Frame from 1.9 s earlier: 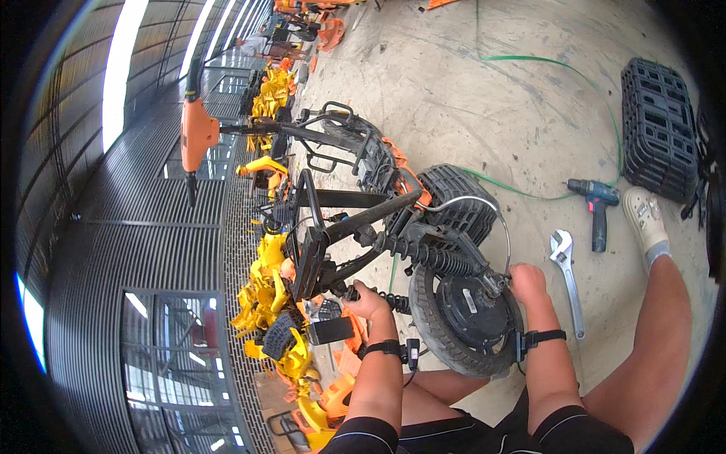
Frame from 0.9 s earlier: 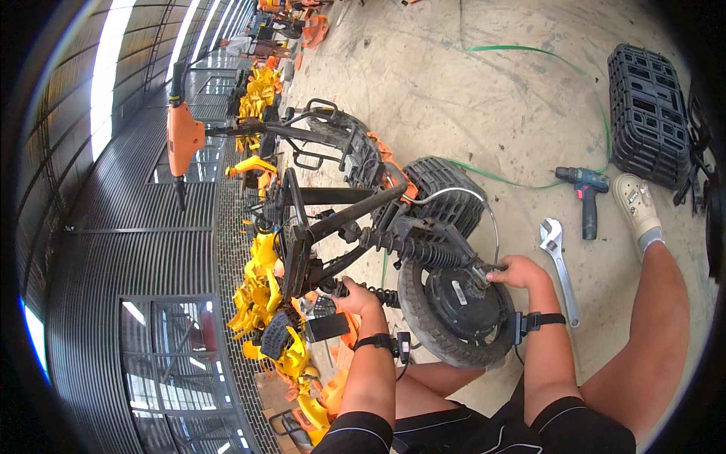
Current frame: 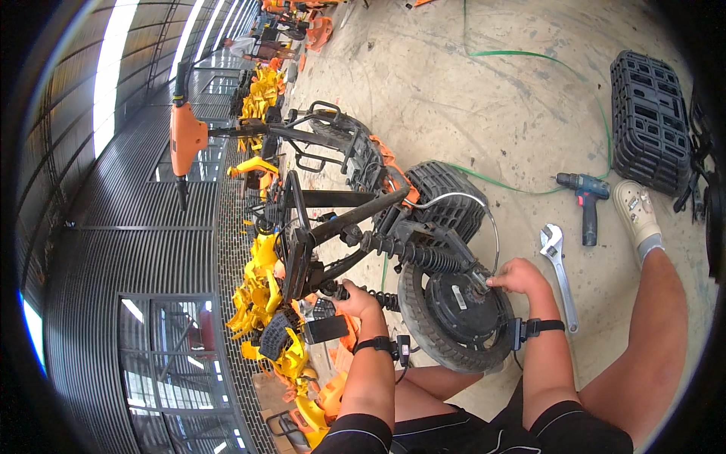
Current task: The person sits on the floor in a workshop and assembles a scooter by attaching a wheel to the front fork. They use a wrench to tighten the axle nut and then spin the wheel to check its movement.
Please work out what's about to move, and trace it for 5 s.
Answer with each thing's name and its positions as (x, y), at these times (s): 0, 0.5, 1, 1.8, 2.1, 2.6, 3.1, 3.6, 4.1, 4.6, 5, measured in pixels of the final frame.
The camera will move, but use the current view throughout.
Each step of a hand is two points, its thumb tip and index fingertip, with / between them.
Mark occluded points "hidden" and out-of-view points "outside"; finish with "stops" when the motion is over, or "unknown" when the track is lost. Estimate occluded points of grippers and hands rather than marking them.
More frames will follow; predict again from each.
right hand: (491, 285)/(505, 284) (501, 284)/(500, 276) (502, 277)/(502, 271) (501, 271)/(499, 266) (500, 272)/(497, 266) (501, 274)/(499, 267) (504, 272)/(499, 266) (502, 274)/(498, 271) (505, 272)/(499, 271) (506, 283)/(507, 278) (501, 275)/(505, 269)

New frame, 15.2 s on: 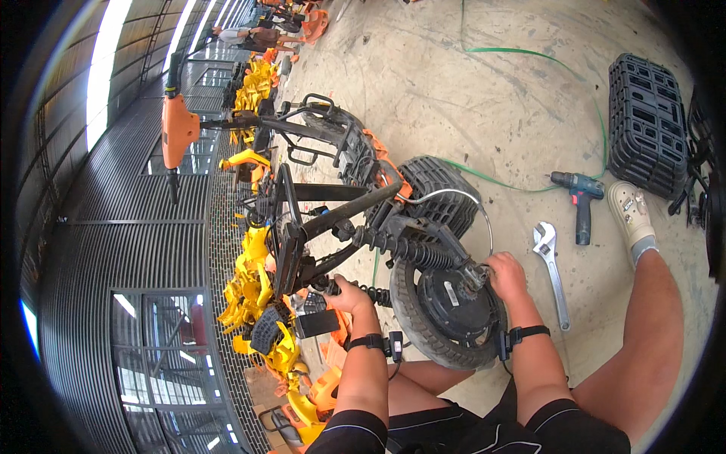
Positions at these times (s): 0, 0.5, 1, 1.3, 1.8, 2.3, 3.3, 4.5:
right hand: (493, 268)/(488, 264) (488, 283)/(489, 265) (489, 283)/(489, 270) (492, 279)/(488, 271) (495, 269)/(490, 263) (495, 272)/(488, 265) stops

